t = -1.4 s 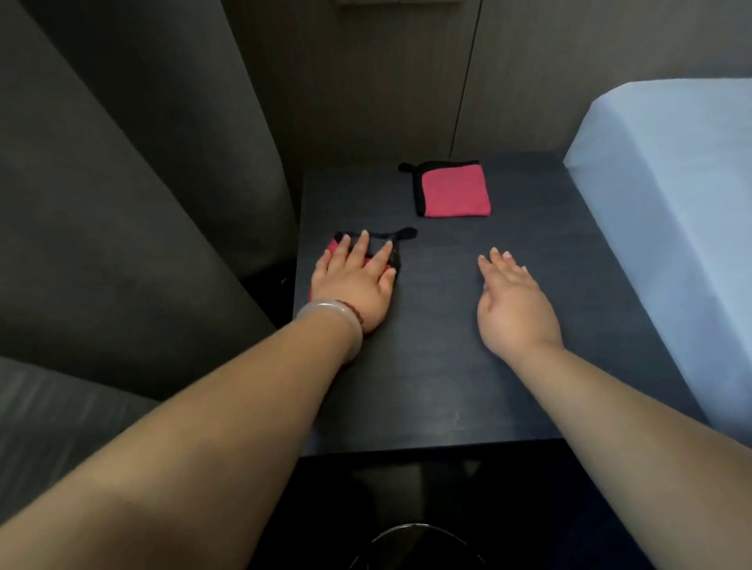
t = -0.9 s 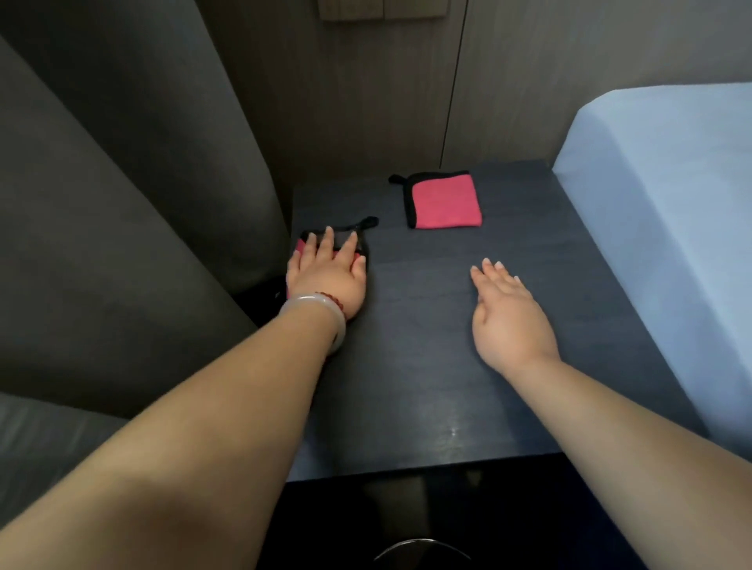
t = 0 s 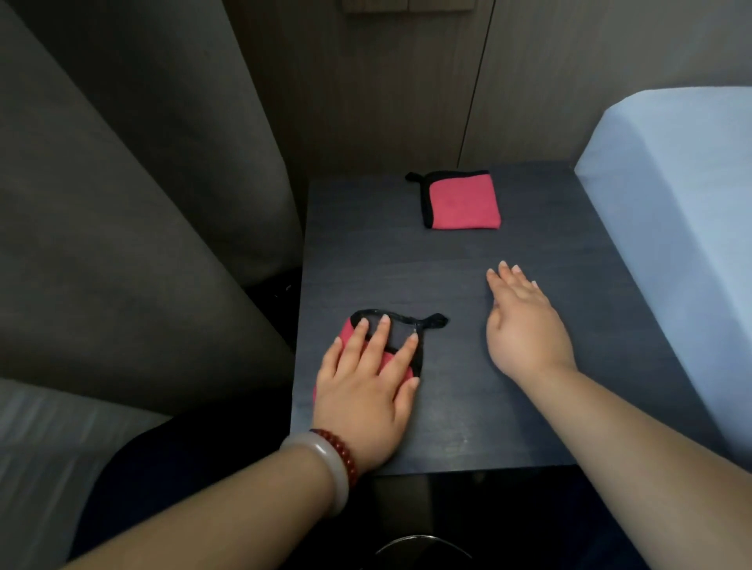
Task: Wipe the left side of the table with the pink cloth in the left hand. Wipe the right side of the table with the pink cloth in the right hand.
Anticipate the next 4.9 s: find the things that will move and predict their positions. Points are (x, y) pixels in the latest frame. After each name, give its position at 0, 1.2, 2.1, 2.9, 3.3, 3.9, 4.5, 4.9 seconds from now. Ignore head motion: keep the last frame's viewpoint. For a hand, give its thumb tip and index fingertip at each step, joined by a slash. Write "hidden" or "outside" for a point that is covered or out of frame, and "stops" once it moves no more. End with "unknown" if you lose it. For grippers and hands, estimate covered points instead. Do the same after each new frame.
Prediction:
pink cloth with black trim: (374, 358) (359, 202) stops
pink cloth with black trim: (461, 200) (461, 200) (462, 198) (539, 192) (554, 189) (499, 201) (516, 187) (499, 215)
left hand: (411, 381)/(409, 341) (395, 209)/(384, 184) (426, 263)/(426, 234) (431, 254)/(430, 221) (434, 250)/(425, 214) (445, 249)/(430, 212) stops
right hand: (504, 304)/(495, 268) (504, 305)/(492, 274) (438, 210)/(441, 186) (517, 185)/(528, 163) (529, 181)/(538, 161) (474, 193)/(477, 168) (492, 179)/(494, 156) (475, 206)/(476, 180)

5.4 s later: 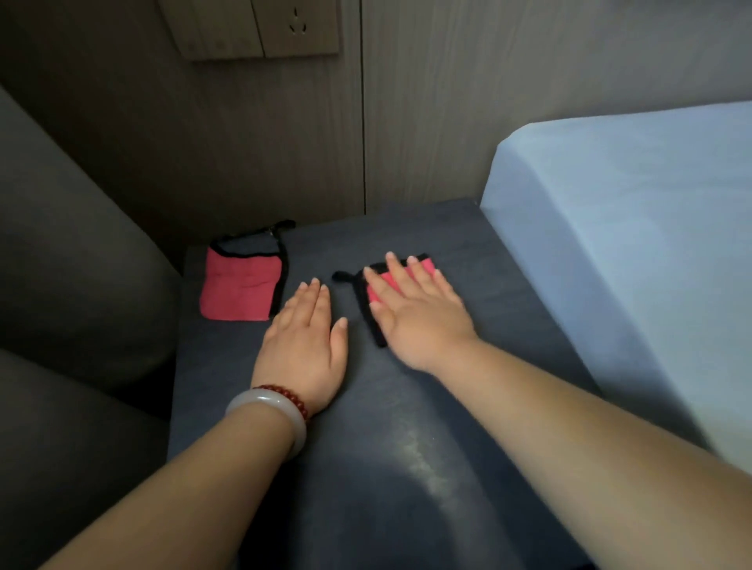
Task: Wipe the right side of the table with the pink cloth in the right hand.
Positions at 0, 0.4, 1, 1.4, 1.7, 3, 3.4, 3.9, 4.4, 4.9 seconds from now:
pink cloth with black trim: (402, 299) (402, 339) (505, 305) (488, 353) (441, 399) (522, 452) (587, 446) (605, 463) (570, 470) (603, 452)
left hand: (341, 318)/(324, 281) (335, 319)/(323, 289) (335, 348)/(322, 311) (332, 354)/(322, 312) (330, 364)/(320, 317) (331, 437)/(314, 379) stops
right hand: (379, 295)/(374, 259) (370, 339)/(365, 297) (472, 300)/(477, 265) (456, 351)/(457, 307) (406, 398)/(408, 342) (482, 447)/(490, 385) (550, 435)/(566, 384) (563, 450)/(581, 399) (529, 459)/(541, 402) (568, 442)/(578, 390)

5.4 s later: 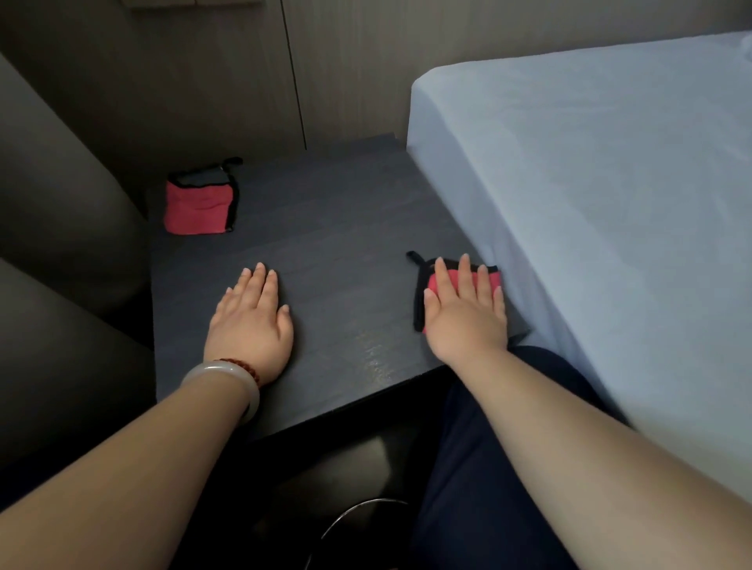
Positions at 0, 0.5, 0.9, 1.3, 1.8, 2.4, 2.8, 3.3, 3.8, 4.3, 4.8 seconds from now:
pink cloth with black trim: (458, 296) (439, 291) (445, 289) (446, 292) (431, 279) (326, 350) (331, 298) (307, 282) (293, 240) (314, 207) (331, 181)
left hand: (282, 302)/(268, 266) (281, 302)/(267, 267) (281, 302)/(268, 268) (280, 306)/(270, 272) (247, 292)/(242, 261) (241, 290)/(242, 255) (236, 289)/(235, 258) (234, 275)/(224, 241) (228, 233)/(224, 204) stops
right hand: (433, 288)/(445, 258) (409, 287)/(422, 255) (417, 286)/(427, 254) (416, 292)/(423, 260) (403, 277)/(414, 246) (299, 363)/(301, 321) (301, 299)/(306, 262) (283, 286)/(281, 250) (267, 243)/(265, 213) (294, 204)/(295, 180) (310, 178)/(322, 156)

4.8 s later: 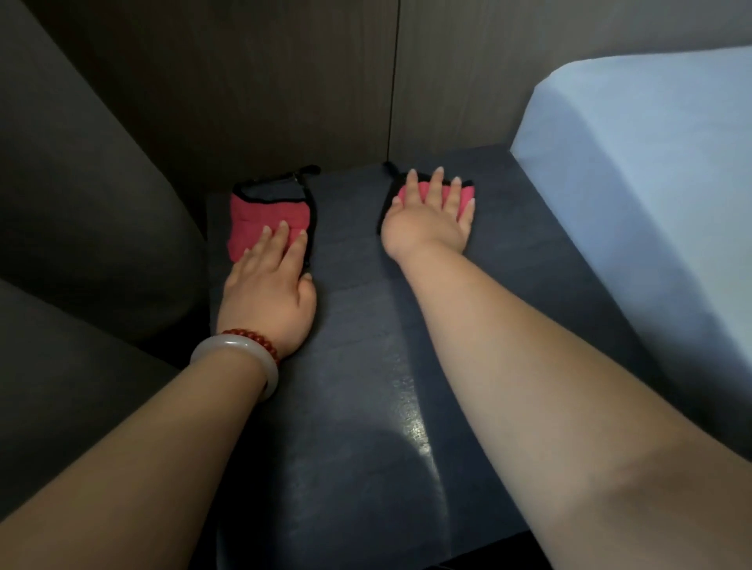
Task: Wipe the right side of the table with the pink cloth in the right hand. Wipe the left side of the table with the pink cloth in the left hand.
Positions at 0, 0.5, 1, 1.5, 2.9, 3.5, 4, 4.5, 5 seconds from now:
pink cloth with black trim: (271, 226) (271, 226) (271, 226) (271, 226) (272, 223) (364, 207) (407, 149) (384, 211) (387, 213)
pink cloth with black trim: (429, 206) (377, 198) (391, 287) (330, 376) (299, 348) (299, 346) (298, 344) (299, 342) (280, 252)
left hand: (307, 268)/(298, 223) (305, 269)/(300, 222) (302, 271)/(297, 226) (272, 340)/(266, 288) (312, 332)/(296, 279) (312, 331)/(296, 276) (312, 326)/(295, 274) (312, 324)/(298, 271) (301, 238)/(280, 201)
right hand: (403, 199)/(418, 170) (348, 194)/(353, 165) (357, 288)/(357, 243) (365, 330)/(371, 274) (313, 249)/(284, 232) (337, 251)/(346, 195) (417, 180)/(384, 127) (348, 242)/(357, 198) (363, 241)/(362, 201)

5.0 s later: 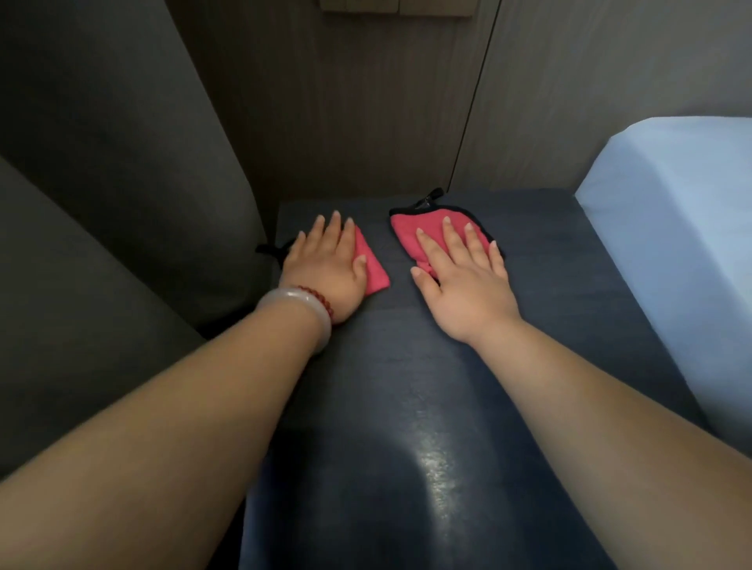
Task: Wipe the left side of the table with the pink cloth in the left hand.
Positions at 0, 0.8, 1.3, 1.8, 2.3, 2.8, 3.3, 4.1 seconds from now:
pink cloth with black trim: (338, 263) (343, 247) (341, 234) (334, 279) (318, 292) (323, 342) (359, 462) (330, 413)
left hand: (359, 254)/(345, 217) (371, 239)/(364, 202) (370, 229)/(360, 196) (368, 274)/(347, 236) (347, 284)/(324, 247) (353, 332)/(331, 287) (395, 453)/(379, 379) (364, 402)/(354, 343)
right hand: (418, 265)/(422, 227) (420, 262)/(422, 228) (423, 256)/(421, 229) (424, 274)/(423, 232) (467, 339)/(472, 296) (470, 340)/(469, 298) (471, 357)/(469, 313) (473, 352)/(469, 311)

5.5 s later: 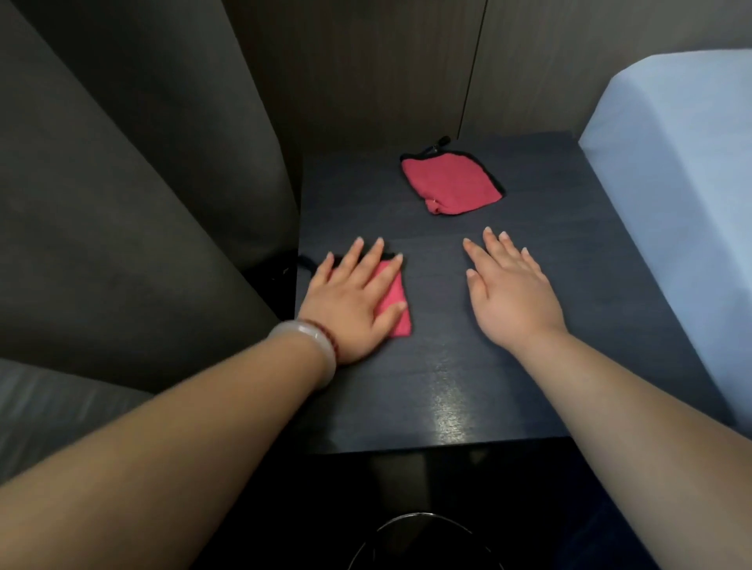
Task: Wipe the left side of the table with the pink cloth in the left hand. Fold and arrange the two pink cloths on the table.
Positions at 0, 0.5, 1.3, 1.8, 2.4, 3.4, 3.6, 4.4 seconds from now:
pink cloth with black trim: (451, 182) (451, 182) (451, 182) (445, 177) (436, 192) (413, 310) (415, 301) (410, 300)
pink cloth with black trim: (364, 296) (365, 210) (359, 183) stops
left hand: (400, 303)/(397, 256) (398, 208)/(391, 171) (405, 194)/(408, 162) (398, 185)/(405, 143) (401, 196)/(411, 187) (392, 291)/(379, 290) (401, 243)/(395, 215) (410, 287)/(416, 245)
right hand: (475, 269)/(470, 238) (472, 268)/(468, 235) (468, 232)/(481, 203) (490, 192)/(473, 169) (468, 200)/(454, 173) (413, 242)/(417, 231) (420, 224)/(431, 209) (412, 362)/(418, 301)

